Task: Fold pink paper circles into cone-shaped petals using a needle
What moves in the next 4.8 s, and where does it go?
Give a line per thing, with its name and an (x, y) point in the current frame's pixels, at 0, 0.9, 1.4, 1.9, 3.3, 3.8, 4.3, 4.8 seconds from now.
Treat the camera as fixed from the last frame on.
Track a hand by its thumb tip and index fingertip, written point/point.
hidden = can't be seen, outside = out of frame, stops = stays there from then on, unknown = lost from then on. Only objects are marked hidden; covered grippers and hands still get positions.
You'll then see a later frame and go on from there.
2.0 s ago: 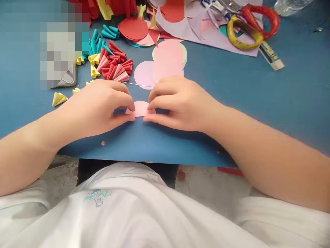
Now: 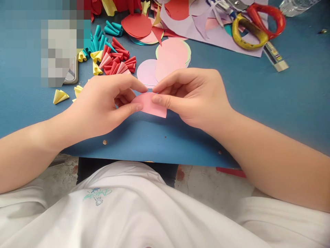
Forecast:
pink paper circle: (149, 105) (145, 114) (144, 115) (143, 113) (147, 113) (151, 107) (152, 105) (151, 96)
left hand: (141, 104)/(146, 100) (135, 104)/(142, 108) (133, 105)/(131, 99) (134, 107)/(130, 99) (142, 110)/(143, 111) (155, 111)/(146, 103) (155, 110)/(149, 105) (145, 105)/(142, 88)
right hand: (146, 102)/(154, 99) (149, 111)/(144, 111) (143, 112)/(142, 120) (154, 127)/(158, 137) (142, 114)/(153, 121) (139, 111)/(159, 115) (138, 114)/(159, 115) (143, 104)/(142, 87)

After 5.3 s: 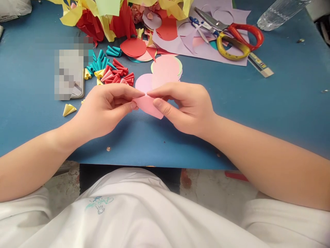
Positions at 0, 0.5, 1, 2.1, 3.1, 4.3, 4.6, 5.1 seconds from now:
pink paper circle: (148, 106) (152, 108) (147, 110) (142, 110) (147, 118) (144, 118) stops
left hand: (144, 105)/(146, 99) (145, 102)/(148, 100) (145, 114)/(146, 108) (145, 106)/(144, 91) (152, 112)/(151, 105) (153, 112)/(153, 101) (150, 113)/(152, 101) (145, 111)/(151, 100)
right hand: (149, 103)/(142, 104) (145, 110)/(149, 112) (144, 107)/(158, 107) (148, 121)/(140, 120) (136, 118)/(149, 115) (135, 118)/(153, 117) (136, 117)/(153, 117) (142, 112)/(153, 116)

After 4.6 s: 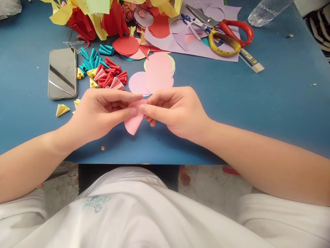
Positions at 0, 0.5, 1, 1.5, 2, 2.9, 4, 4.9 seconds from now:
pink paper circle: (135, 116) (135, 115) (134, 115) (134, 116) (133, 115) (135, 121) stops
left hand: (142, 111)/(143, 100) (137, 110)/(142, 98) (137, 107)/(141, 98) (140, 108)/(140, 99) (137, 107)/(140, 98) (138, 111)/(140, 108) (133, 114)/(135, 116) (129, 116)/(125, 120)
right hand: (126, 116)/(144, 115) (134, 111)/(144, 114) (141, 98)/(147, 109) (130, 110)/(144, 115) (137, 90)/(145, 108) (131, 107)/(145, 115) (138, 111)/(135, 115) (142, 121)/(136, 118)

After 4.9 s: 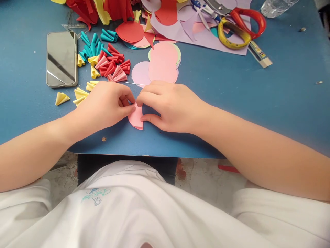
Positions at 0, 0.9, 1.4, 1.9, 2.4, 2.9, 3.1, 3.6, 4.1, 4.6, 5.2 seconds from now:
pink paper circle: (136, 116) (138, 100) (140, 92) (139, 88) (137, 91) (139, 94) (140, 94) (138, 97) (134, 92) (135, 90) (139, 99)
left hand: (130, 108)/(126, 112) (135, 101)/(133, 108) (143, 101)/(135, 98) (133, 94)/(136, 81) (130, 84)/(136, 82) (139, 98)/(145, 81) (140, 95)/(147, 82) (139, 104)/(142, 80) (140, 93)/(138, 79) (140, 98)/(131, 77) (142, 98)/(127, 110)
right hand: (144, 114)/(138, 110) (143, 106)/(145, 114) (140, 83)/(154, 91) (143, 94)/(138, 82) (145, 92)/(143, 96) (140, 90)/(144, 97) (139, 96)/(147, 96) (142, 97)/(154, 94) (147, 100)/(146, 100) (141, 105)/(146, 92) (138, 101)/(151, 81)

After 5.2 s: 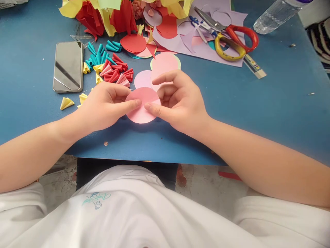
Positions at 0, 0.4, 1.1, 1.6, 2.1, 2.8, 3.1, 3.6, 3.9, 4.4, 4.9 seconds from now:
pink paper circle: (142, 105) (145, 110) (144, 107) (145, 106) (145, 107) (144, 112) (143, 112) (144, 109) (143, 108) (141, 108) (140, 110)
left hand: (145, 105)/(130, 116) (150, 101)/(140, 117) (161, 107)/(149, 114) (141, 109)/(150, 101) (149, 107)/(144, 90) (146, 114)/(141, 89) (148, 118)/(146, 90) (150, 116)/(149, 93) (147, 116)/(146, 111) (150, 113)/(135, 122) (153, 117)/(136, 122)
right hand: (141, 108)/(153, 89) (145, 114)/(151, 108) (140, 117)/(152, 105) (150, 100)/(147, 103) (141, 109)/(154, 104) (137, 116)/(148, 103) (138, 109)/(147, 108) (137, 109)/(148, 105) (136, 105)/(153, 107) (136, 108)/(152, 108) (137, 108)/(150, 110)

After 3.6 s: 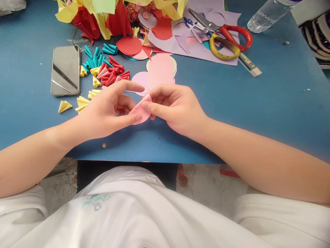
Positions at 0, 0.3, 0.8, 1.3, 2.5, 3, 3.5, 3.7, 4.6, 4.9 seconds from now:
pink paper circle: (140, 111) (139, 109) (138, 110) (136, 112) (134, 105) (140, 88) (141, 90) (141, 92) (142, 103) (137, 107)
left hand: (146, 117)/(145, 95) (144, 117)/(143, 112) (147, 114)/(132, 123) (150, 118)/(133, 123) (136, 115)/(134, 103) (132, 101)/(129, 88) (135, 98)/(133, 89) (138, 97)/(133, 93) (135, 102)/(136, 99) (133, 103)/(134, 103)
right hand: (132, 111)/(144, 106) (132, 107)/(149, 108) (131, 110)/(148, 109) (133, 110)/(146, 111) (135, 109)/(147, 111) (134, 107)/(148, 113) (132, 111)/(146, 115) (133, 111)/(147, 114) (135, 105)/(150, 90) (143, 109)/(143, 103)

